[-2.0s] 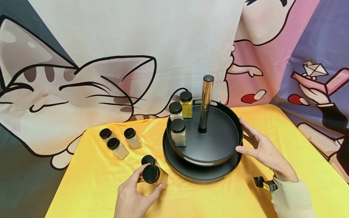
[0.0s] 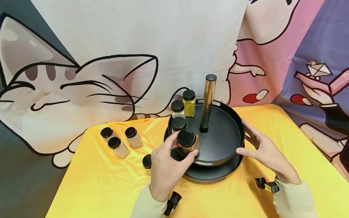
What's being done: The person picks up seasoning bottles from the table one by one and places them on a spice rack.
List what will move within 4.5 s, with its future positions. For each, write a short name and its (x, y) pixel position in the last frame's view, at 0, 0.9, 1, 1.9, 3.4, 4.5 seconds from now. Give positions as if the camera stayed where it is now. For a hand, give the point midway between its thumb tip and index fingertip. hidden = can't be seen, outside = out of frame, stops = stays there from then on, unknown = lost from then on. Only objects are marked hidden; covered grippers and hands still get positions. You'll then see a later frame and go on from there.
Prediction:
left hand: (190, 141) (196, 143) (197, 144) (181, 149) (155, 160) (152, 165)

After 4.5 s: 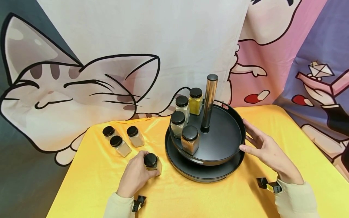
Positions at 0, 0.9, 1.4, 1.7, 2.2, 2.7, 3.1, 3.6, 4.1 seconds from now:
black-lidded jar of green herbs: (153, 163) (153, 162) (152, 161) (151, 160) (151, 157) (151, 156) (153, 155) (157, 153) (166, 149)
left hand: (154, 163) (154, 162) (152, 162) (151, 160) (150, 157) (151, 156) (153, 156) (158, 154) (168, 149)

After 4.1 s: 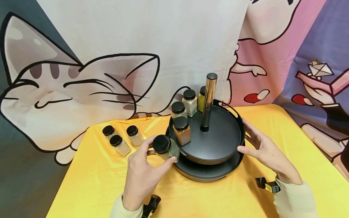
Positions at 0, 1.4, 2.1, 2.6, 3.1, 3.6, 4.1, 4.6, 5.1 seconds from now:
black-lidded jar of green herbs: (166, 148) (192, 142) (196, 141) (194, 141) (188, 139) stops
left hand: (168, 148) (195, 143) (198, 141) (195, 143) (173, 144) (149, 137) (124, 133) (117, 135) (118, 138)

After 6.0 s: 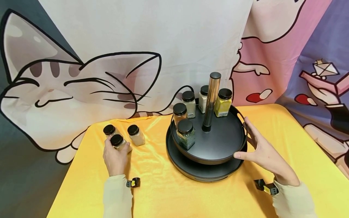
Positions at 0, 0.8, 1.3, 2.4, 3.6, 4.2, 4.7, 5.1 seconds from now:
black-lidded jar of off-white powder: (120, 143) (118, 142) (115, 140) (130, 137) (166, 139) (182, 142) (190, 144) (191, 145)
left hand: (118, 140) (115, 140) (112, 138) (128, 134) (166, 139) (184, 143) (191, 144) (193, 144)

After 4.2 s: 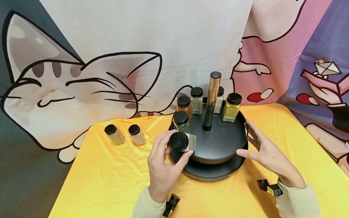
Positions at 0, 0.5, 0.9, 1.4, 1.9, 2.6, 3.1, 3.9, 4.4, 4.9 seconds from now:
black-lidded jar of off-white powder: (183, 142) (190, 143) (192, 144) (192, 142) (192, 140) (193, 138) (187, 135) stops
left hand: (184, 142) (192, 144) (193, 144) (193, 143) (192, 142) (190, 141) (170, 134) (134, 126) (137, 131) (139, 132)

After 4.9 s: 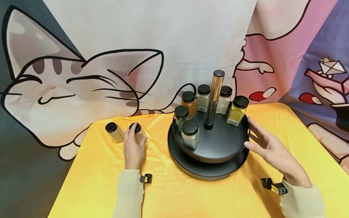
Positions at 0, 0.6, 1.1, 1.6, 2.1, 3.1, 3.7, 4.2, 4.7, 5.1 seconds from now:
black-lidded jar of pale beige powder: (138, 132) (137, 135) (137, 135) (136, 135) (135, 132) (139, 131) (148, 135) (163, 141) (180, 142) (188, 141)
left hand: (140, 130) (138, 133) (136, 134) (134, 133) (133, 129) (136, 127) (146, 131) (161, 136) (177, 140) (188, 142)

